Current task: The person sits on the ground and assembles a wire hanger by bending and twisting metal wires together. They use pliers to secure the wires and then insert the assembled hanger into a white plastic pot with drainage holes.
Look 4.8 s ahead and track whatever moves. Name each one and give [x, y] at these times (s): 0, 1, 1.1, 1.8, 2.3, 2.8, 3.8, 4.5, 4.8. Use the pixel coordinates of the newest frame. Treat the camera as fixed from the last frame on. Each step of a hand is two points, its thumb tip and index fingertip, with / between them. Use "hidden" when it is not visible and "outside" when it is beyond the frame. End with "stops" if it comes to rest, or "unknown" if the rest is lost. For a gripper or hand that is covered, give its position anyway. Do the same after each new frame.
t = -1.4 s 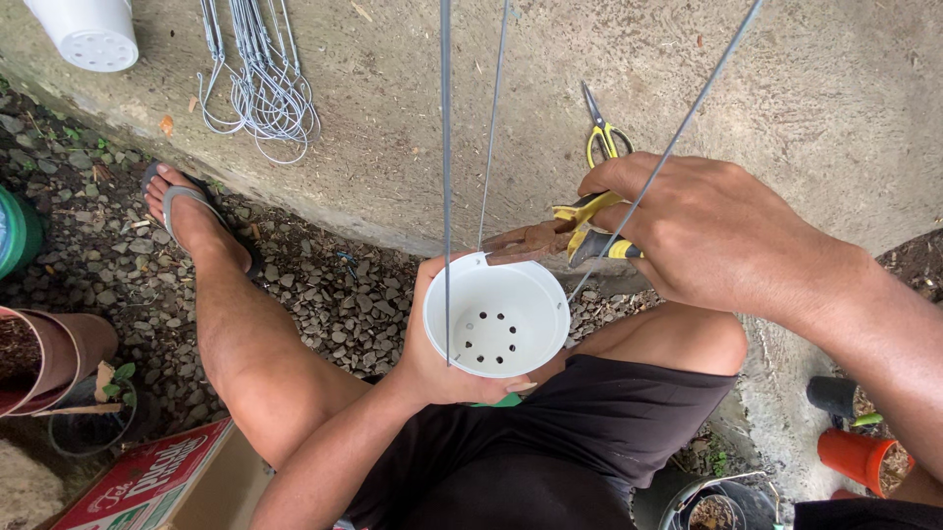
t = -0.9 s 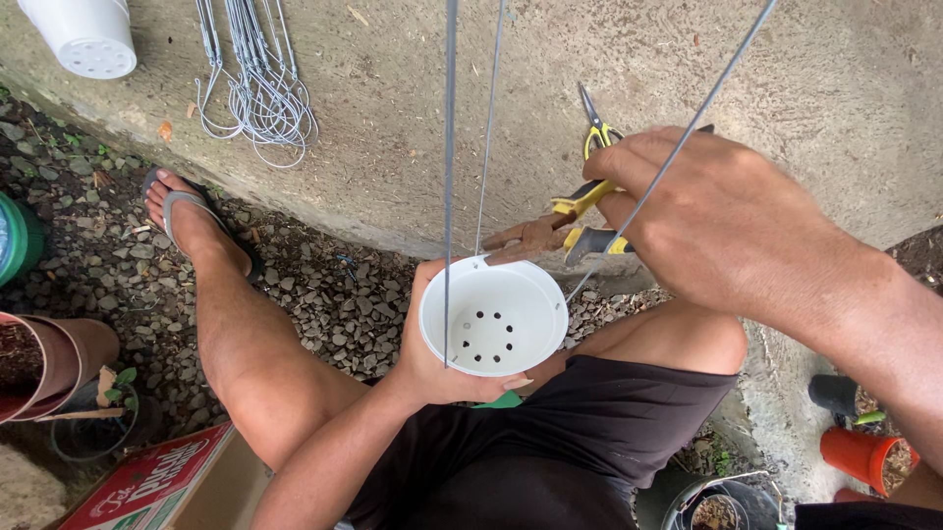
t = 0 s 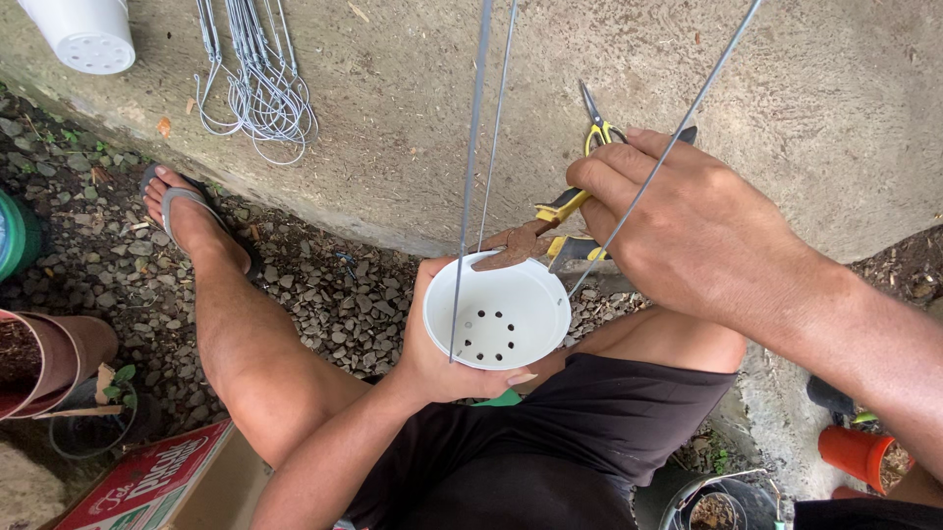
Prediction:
white plastic pot: [497, 312] [498, 325] [500, 326] [487, 298] [486, 243] [449, 261] [394, 250] [446, 283] [453, 291]
rusty pliers with yellow-black handles: [548, 236] [551, 246] [551, 246] [572, 195] [568, 185] [567, 288] [590, 218] [562, 182] [620, 173]
three-strand wire hanger: [494, 132] [531, 140] [544, 144] [483, 115] [551, 68] [371, 97] [287, 137] [388, 108] [432, 143]
left hand: [526, 374]/[475, 269] [519, 391]/[478, 283] [517, 393]/[479, 284] [513, 366]/[471, 258] [498, 311]/[408, 193] [505, 332]/[388, 204] [452, 296]/[402, 237] [484, 349]/[418, 227] [490, 353]/[426, 239]
right hand: [613, 229]/[607, 205] [594, 244]/[613, 226] [599, 244]/[612, 225] [552, 239]/[533, 228] [550, 224]/[505, 210] [509, 299]/[500, 252] [565, 206]/[549, 217] [548, 191]/[532, 200] [600, 207]/[572, 193]

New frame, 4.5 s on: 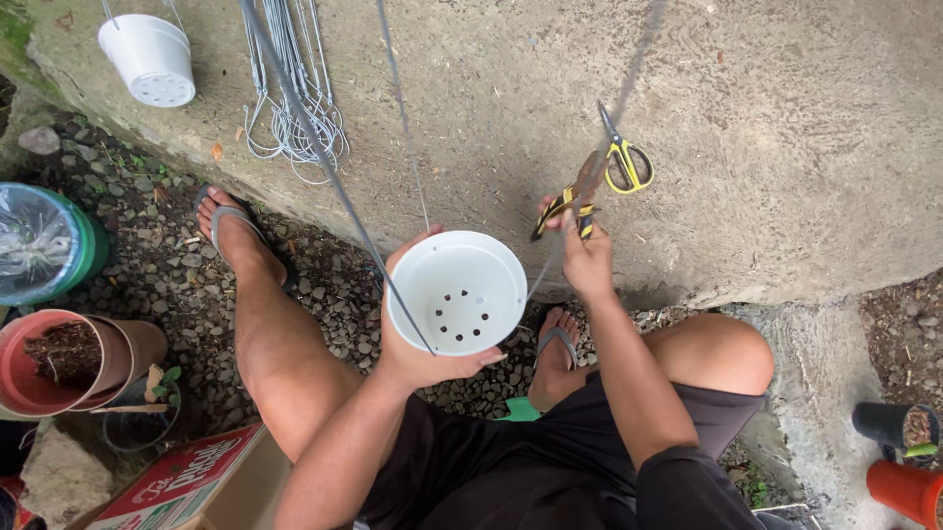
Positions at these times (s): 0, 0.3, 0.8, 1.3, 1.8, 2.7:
white plastic pot: [457, 293] [463, 300] [480, 322] [468, 297] [497, 301] [488, 318]
rusty pliers with yellow-black handles: [578, 199] [627, 189] [567, 223] [588, 213] [565, 228] [537, 241]
three-strand wire hanger: [405, 132] [445, 162] [483, 172] [456, 161] [642, 206] [505, 191]
left hand: [492, 356]/[432, 240] [497, 360]/[439, 252] [496, 396]/[469, 268] [496, 361]/[455, 254] [523, 361]/[471, 262] [523, 385]/[465, 268]
right hand: [564, 207]/[548, 216] [608, 221]/[581, 208] [625, 259]/[594, 226] [629, 255]/[607, 217] [620, 237]/[600, 201] [587, 242]/[558, 202]

